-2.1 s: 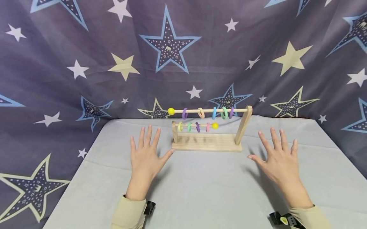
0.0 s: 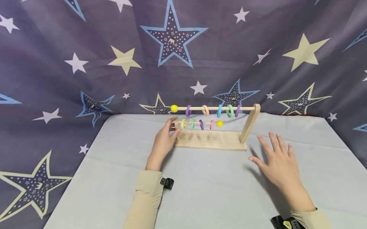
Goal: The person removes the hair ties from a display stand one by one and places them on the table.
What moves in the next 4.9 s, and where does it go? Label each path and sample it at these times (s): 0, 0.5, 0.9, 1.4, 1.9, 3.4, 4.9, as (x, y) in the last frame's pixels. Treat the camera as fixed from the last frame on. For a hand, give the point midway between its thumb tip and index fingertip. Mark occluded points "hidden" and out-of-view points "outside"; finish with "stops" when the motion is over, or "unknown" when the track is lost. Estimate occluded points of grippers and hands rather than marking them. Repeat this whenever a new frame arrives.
pink hair tie: (212, 125) (212, 125) (212, 125) (212, 125) (212, 125) (212, 126) (223, 125)
right hand: (249, 146) (256, 141) (252, 144) (232, 138) (219, 132) (208, 128) (219, 128)

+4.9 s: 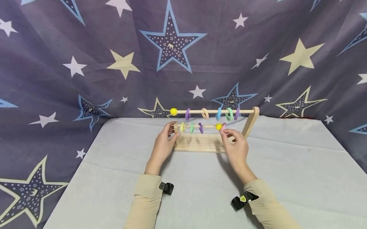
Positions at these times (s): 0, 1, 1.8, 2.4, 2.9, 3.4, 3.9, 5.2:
pink hair tie: (222, 128) (222, 134) (203, 145) (187, 153) (182, 156) (180, 159) stops
right hand: (218, 131) (218, 138) (202, 148) (186, 154) (181, 158) (179, 160) (185, 152) (198, 133)

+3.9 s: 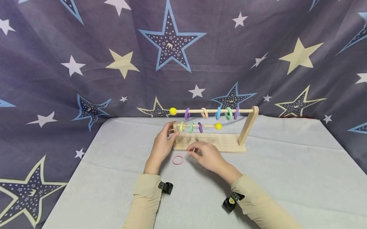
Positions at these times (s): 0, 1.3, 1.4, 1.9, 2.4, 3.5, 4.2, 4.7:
purple hair tie: (200, 127) (200, 127) (201, 127) (200, 128) (201, 127) (210, 127) (217, 127) (220, 126)
right hand: (184, 151) (198, 132) (198, 132) (197, 133) (197, 133) (207, 132) (213, 131) (216, 131)

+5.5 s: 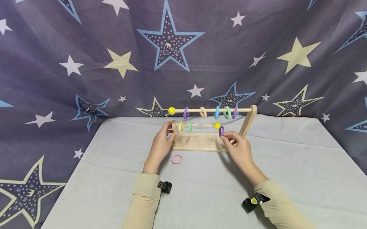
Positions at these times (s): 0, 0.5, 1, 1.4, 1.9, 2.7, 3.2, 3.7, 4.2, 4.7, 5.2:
purple hair tie: (221, 131) (216, 138) (205, 146) (196, 152) (190, 155) (188, 159) stops
right hand: (218, 136) (214, 143) (203, 152) (196, 156) (190, 158) (188, 159) (187, 153) (188, 140) (188, 133) stops

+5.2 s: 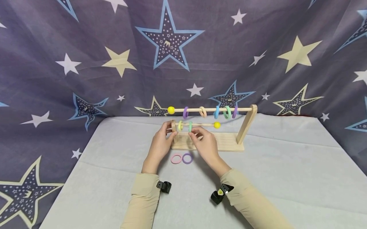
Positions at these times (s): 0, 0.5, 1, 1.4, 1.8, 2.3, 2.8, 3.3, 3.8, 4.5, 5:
green hair tie: (190, 127) (196, 126) (203, 126) (208, 126) (212, 126) (216, 126) (219, 126) (220, 130) (214, 137) (203, 149) (202, 153)
right hand: (186, 132) (192, 131) (198, 131) (204, 130) (209, 131) (211, 130) (214, 131) (214, 135) (210, 142) (202, 153) (202, 157)

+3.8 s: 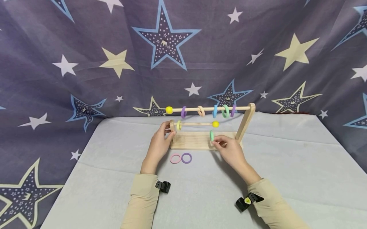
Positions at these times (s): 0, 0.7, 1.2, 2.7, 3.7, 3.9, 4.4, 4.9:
green hair tie: (212, 136) (202, 148) (200, 153) (198, 158) stops
right hand: (209, 141) (201, 153) (201, 156) (191, 144) (179, 132) (178, 132) stops

